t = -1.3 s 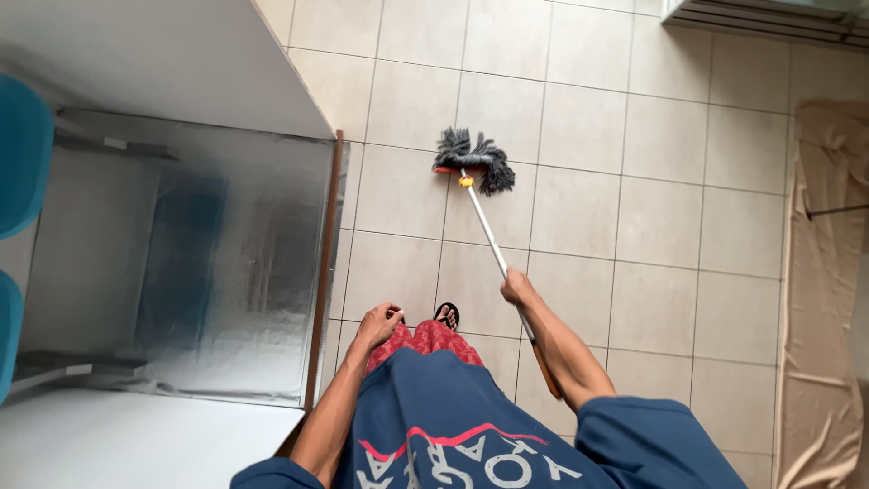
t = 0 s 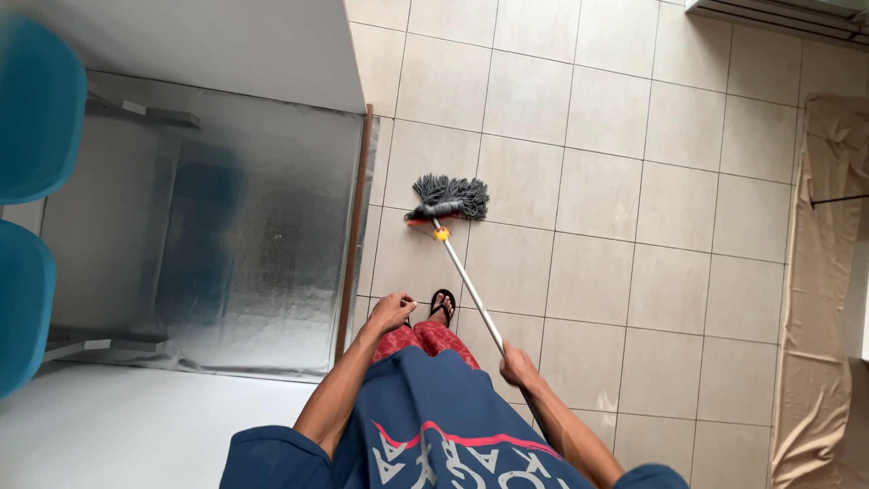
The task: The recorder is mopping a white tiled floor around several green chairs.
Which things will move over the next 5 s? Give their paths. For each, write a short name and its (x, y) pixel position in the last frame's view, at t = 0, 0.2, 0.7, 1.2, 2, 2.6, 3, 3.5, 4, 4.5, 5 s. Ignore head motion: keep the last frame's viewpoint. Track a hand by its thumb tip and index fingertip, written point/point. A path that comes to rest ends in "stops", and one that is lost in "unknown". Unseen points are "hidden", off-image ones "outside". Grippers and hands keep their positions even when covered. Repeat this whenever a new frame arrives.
grey string mop with white and orange handle: (460, 269) (461, 239) (453, 195) (435, 270) (418, 229) (437, 238) (440, 254) (421, 244) (402, 259) (404, 289) (415, 341)
left hand: (417, 302)/(414, 300) (414, 295)/(411, 296) (404, 288)/(400, 288) (387, 302)/(385, 299) (376, 316)/(374, 314) (411, 308)/(408, 310) (429, 299)/(427, 297) (436, 279)/(433, 283) (405, 305)/(402, 306) (398, 366)/(396, 371) (409, 433)/(395, 438)
right hand: (505, 358)/(502, 339) (500, 312)/(499, 298) (476, 243)/(479, 241) (478, 352)/(478, 342) (431, 273)/(436, 254) (466, 278)/(446, 281) (460, 313)/(445, 323) (462, 334)/(452, 319) (491, 335)/(502, 345) (529, 348)/(535, 348) (569, 366)/(572, 363)

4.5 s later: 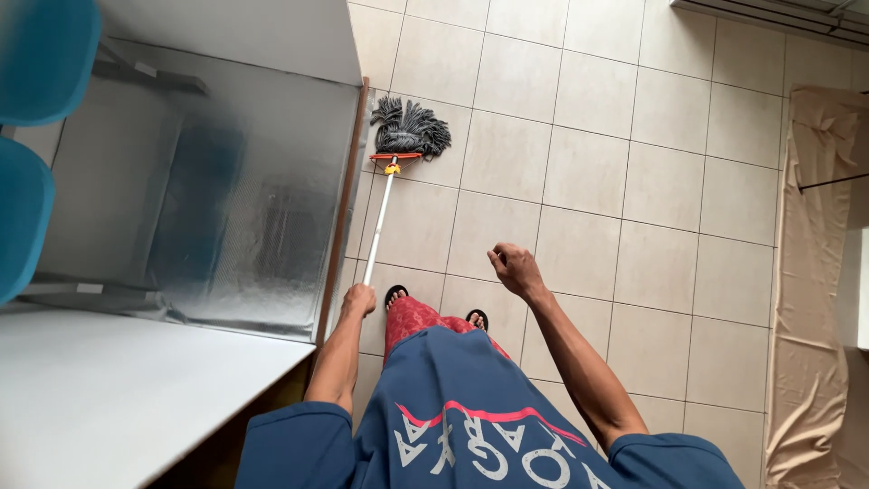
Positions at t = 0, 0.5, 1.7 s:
grey string mop with white and orange handle: (380, 220) (389, 270) (377, 293)
left hand: (372, 292)/(370, 300) (378, 356)/(365, 363) (362, 370)/(354, 365)
right hand: (488, 252)/(495, 256) (525, 267)/(529, 268) (495, 302)/(500, 301)

